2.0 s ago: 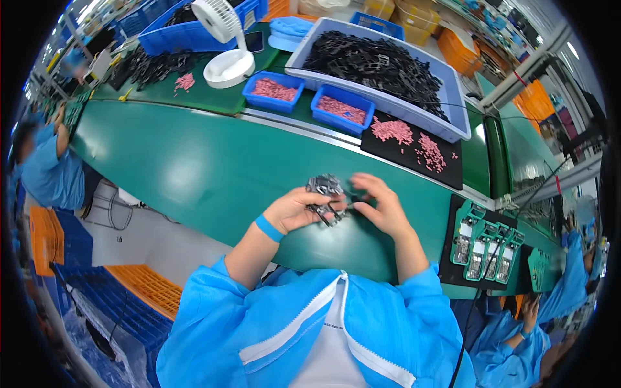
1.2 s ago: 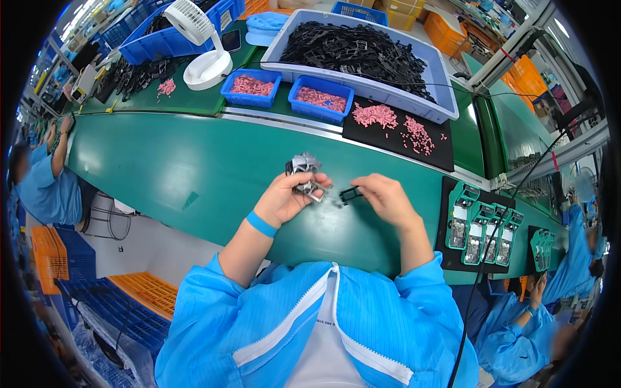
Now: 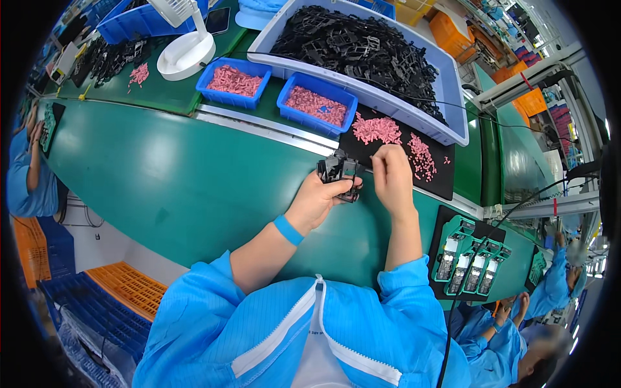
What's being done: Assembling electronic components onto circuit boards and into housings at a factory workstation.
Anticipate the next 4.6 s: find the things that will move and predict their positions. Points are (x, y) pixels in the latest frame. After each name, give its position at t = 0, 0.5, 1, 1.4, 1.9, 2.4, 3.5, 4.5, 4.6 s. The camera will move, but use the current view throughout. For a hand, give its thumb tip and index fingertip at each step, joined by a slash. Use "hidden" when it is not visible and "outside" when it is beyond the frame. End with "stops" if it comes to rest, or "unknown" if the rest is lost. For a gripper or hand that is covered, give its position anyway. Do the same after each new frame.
bunch of black plastic brackets: (339, 173) (337, 175) (341, 172) (333, 168) (332, 166) (328, 162) (333, 161) (208, 133) (133, 146)
left hand: (349, 182)/(352, 173) (347, 182)/(351, 173) (350, 184)/(355, 172) (341, 176)/(346, 167) (342, 174)/(345, 164) (340, 170)/(343, 164) (344, 170)/(348, 161) (221, 135)/(215, 121) (136, 141)/(133, 135)
right hand: (378, 159)/(381, 159) (364, 170)/(366, 166) (363, 172)/(367, 167) (414, 170)/(415, 169) (397, 169)/(400, 168) (351, 182)/(354, 179) (350, 180)/(357, 177) (324, 192)/(327, 182) (305, 203)/(308, 196)

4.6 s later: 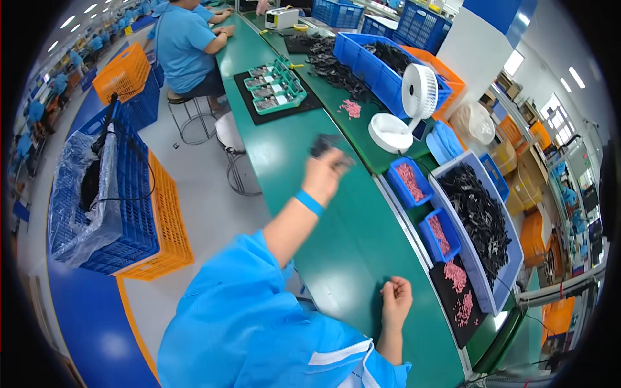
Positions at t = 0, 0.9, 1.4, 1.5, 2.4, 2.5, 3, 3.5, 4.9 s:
bunch of black plastic brackets: (330, 152) (259, 112) (284, 185) (290, 218) (376, 290) (387, 302) (402, 325) (386, 307) (381, 301)
black tray of green housings: (276, 91) (274, 89) (284, 139) (288, 161) (396, 331) (402, 344) (406, 346) stops
black plastic bracket: hidden hidden hidden hidden hidden hidden (410, 337) (409, 326) (389, 358)
left hand: (336, 153)/(335, 147) (263, 110)/(260, 111) (288, 188)/(290, 181) (296, 222)/(299, 209) (378, 300)/(389, 296) (389, 312)/(399, 307) (404, 337)/(410, 330) (391, 308)/(398, 310) (386, 303)/(392, 306)
right hand: (389, 282)/(393, 279) (377, 278)/(378, 277) (370, 267)/(373, 265) (354, 253)/(355, 247) (425, 368)/(425, 359) (428, 380)/(428, 373) (409, 347)/(417, 345) (406, 334)/(412, 327) (399, 359)/(402, 356)

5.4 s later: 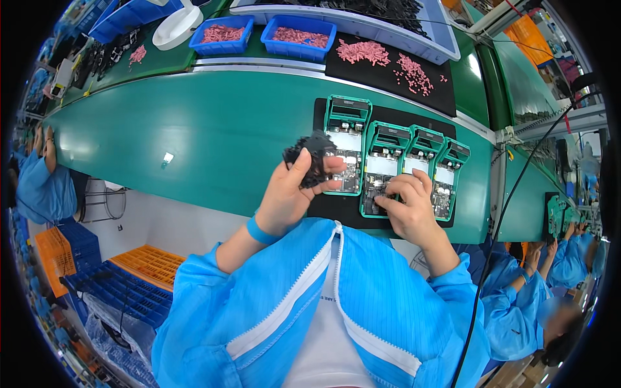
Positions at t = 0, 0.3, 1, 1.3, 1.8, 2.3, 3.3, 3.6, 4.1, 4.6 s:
bunch of black plastic brackets: (310, 158) (335, 168) (321, 162) (326, 162) (349, 178) (343, 180) (254, 139) (255, 138) (233, 139) (161, 134)
black tray of green housings: (385, 165) (385, 165) (385, 165) (385, 165) (385, 165) (385, 165) (385, 165) (387, 169) (389, 168) (416, 176)
black plastic bracket: hidden (365, 186) (410, 198) (409, 197) hidden hidden (414, 199) stops
black plastic bracket: hidden hidden hidden hidden hidden (391, 174) (444, 203) stops
left hand: (301, 149)/(327, 148) (339, 167)/(356, 157) (319, 153)/(338, 145) (323, 155)/(342, 148) (355, 177)/(368, 166) (347, 174)/(357, 157) (254, 130)/(257, 117) (258, 129)/(260, 117) (235, 132)/(239, 119) (159, 128)/(166, 119)
right hand: (390, 205)/(381, 200) (362, 187)/(366, 177) (428, 204)/(417, 199) (426, 202)/(416, 198) (404, 207)/(402, 199) (393, 192)/(398, 181) (464, 191)/(463, 181) (457, 176)/(452, 180) (456, 175)/(459, 171) (481, 188)/(485, 189)

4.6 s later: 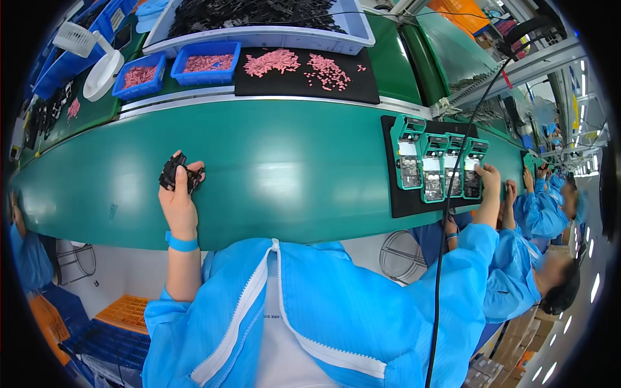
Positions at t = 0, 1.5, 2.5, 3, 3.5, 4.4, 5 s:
bunch of black plastic brackets: (180, 175) (261, 105) (249, 103) (252, 102) (259, 105) (255, 106) (239, 104)
handful of black plastic brackets: hidden (256, 1) (298, 60) (275, 116) hidden hidden hidden
left hand: (179, 167)/(181, 153) (266, 100)/(269, 102) (246, 88)/(257, 95) (267, 106)/(262, 94) (263, 108)/(260, 95) (255, 103)/(255, 94) (237, 96)/(240, 92)
right hand: (473, 164)/(475, 164) (274, 6)/outside (290, 65)/(285, 57) (272, 105)/(268, 101) (266, 109)/(266, 102) (264, 114)/(262, 96) (266, 114)/(264, 99)

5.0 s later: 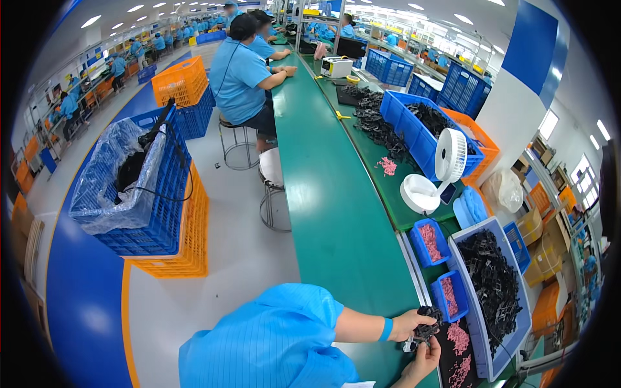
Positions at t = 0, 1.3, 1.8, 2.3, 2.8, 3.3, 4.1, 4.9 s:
left hand: (435, 321)/(437, 320) (430, 318)/(432, 323) (431, 315)/(431, 318) (434, 325)/(435, 324) (425, 330)/(430, 328) (423, 334)/(428, 332) (435, 338)/(438, 334) (434, 337)/(436, 333)
right hand: (423, 345)/(433, 337) (436, 348)/(441, 346) (428, 342)/(425, 344) (422, 339)/(418, 340) (424, 338)/(438, 335) (416, 333)/(433, 330) (440, 341)/(439, 332) (439, 339)/(436, 332)

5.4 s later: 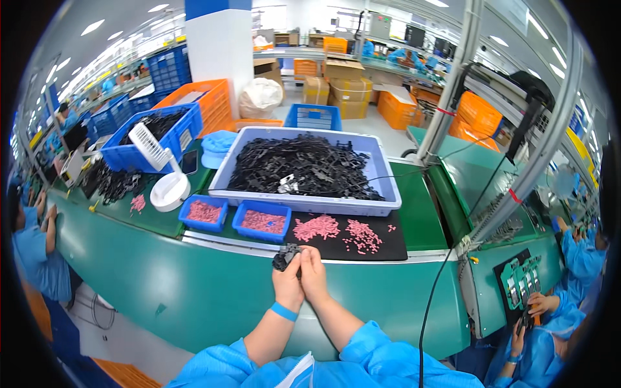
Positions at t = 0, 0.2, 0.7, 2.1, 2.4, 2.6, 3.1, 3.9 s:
bunch of black plastic brackets: (287, 257) (290, 257) (299, 247) (297, 243) (297, 242) (297, 244) (289, 249) hidden
left hand: (300, 255)/(298, 251) (304, 254)/(304, 251) (307, 248)/(308, 244) (307, 242)/(306, 237) (306, 241)/(307, 236) (307, 243)/(306, 238) (291, 249)/(297, 251) (282, 243)/(292, 246)
right hand: (306, 251)/(302, 248) (310, 249)/(304, 248) (317, 245)/(310, 247) (315, 241)/(310, 239) (315, 237)/(309, 236) (314, 240)/(309, 237) (298, 245)/(291, 252) (282, 242)/(281, 243)

